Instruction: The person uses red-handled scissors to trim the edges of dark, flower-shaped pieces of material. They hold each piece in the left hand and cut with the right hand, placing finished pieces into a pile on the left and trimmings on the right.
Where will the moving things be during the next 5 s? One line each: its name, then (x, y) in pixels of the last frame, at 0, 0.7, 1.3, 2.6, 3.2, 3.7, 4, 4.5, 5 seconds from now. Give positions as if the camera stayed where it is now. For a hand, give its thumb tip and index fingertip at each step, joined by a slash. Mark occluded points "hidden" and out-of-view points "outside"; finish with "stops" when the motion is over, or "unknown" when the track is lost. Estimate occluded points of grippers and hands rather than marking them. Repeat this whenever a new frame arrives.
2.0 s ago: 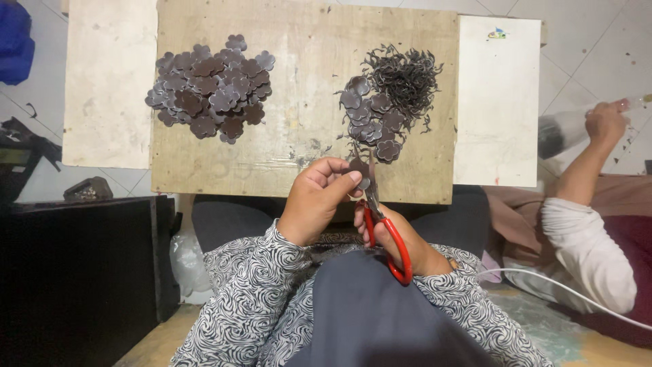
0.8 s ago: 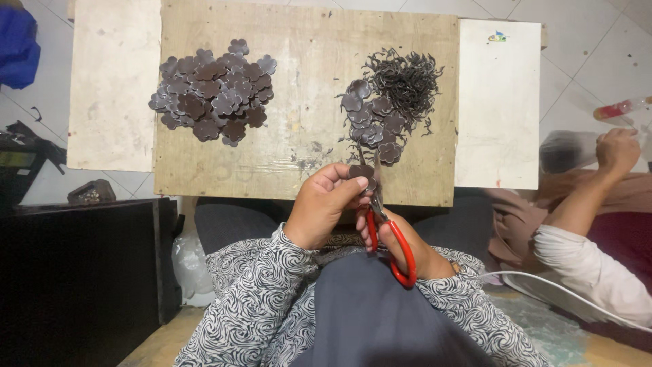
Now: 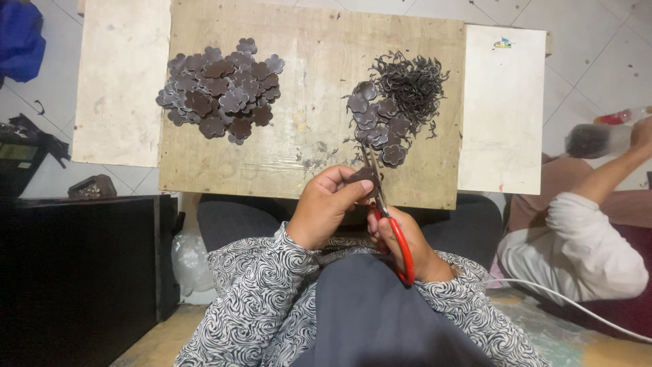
dark brown flower-shaped piece: (364, 180) (354, 173) (351, 174) (353, 174) (355, 174) (349, 174) stops
left hand: (364, 185)/(364, 185) (355, 177)/(355, 174) (351, 175)/(351, 176) (354, 175)/(353, 177) stops
right hand: (382, 220)/(374, 232) (380, 218)/(376, 234) (375, 224)/(363, 232) (376, 220)/(370, 233) (376, 217)/(370, 232) (376, 226)/(362, 230) (377, 229)/(361, 229) (374, 224)/(360, 228) (376, 222)/(366, 234)

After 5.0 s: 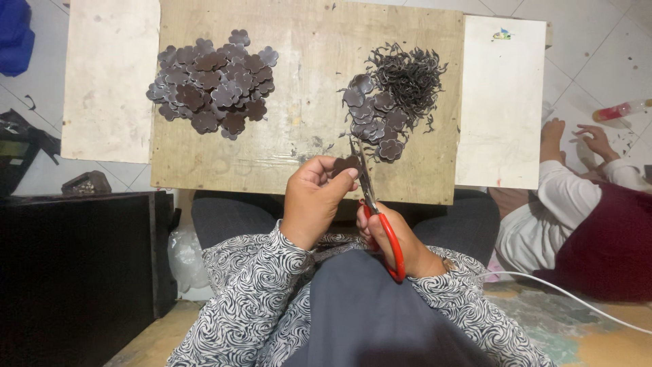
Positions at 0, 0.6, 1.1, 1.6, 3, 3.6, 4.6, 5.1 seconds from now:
red-handled scissors: (372, 208) (378, 198) (365, 206) (369, 207) (376, 207) (384, 206) (384, 206) (391, 211)
right hand: (373, 217)/(363, 228) (373, 208)/(359, 212) (363, 222)/(353, 220) (373, 220)/(353, 222) (377, 217)/(364, 228) stops

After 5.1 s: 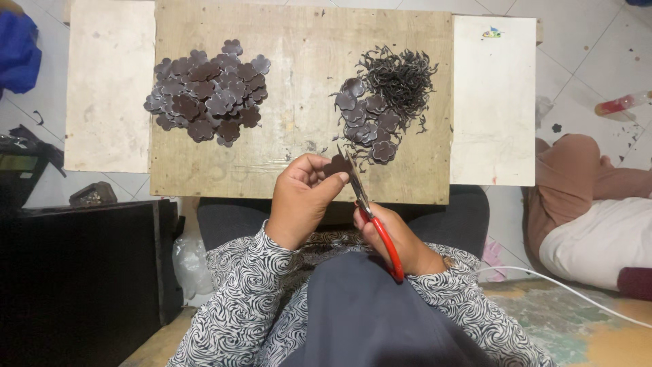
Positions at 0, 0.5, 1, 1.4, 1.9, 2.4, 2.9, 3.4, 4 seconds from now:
red-handled scissors: (368, 212) (366, 212) (365, 210) (355, 210) (367, 151) (360, 130) stops
dark brown flower-shaped piece: (338, 167) (338, 167) (337, 163) (315, 146) (303, 132) stops
left hand: (343, 176)/(336, 169) (342, 177)/(337, 168) (340, 174)/(335, 167) (320, 156)/(314, 150) (311, 145)/(283, 120) (327, 144)/(286, 116) (335, 139)/(298, 111) (340, 133)/(304, 106) (338, 134)/(304, 108)
right hand: (364, 226)/(363, 230) (365, 223)/(364, 232) (363, 222)/(361, 230) (347, 225)/(355, 225) (367, 182)/(382, 156) (371, 178)/(386, 147) (375, 149)/(400, 122) (365, 159)/(396, 124) (368, 157)/(396, 125)

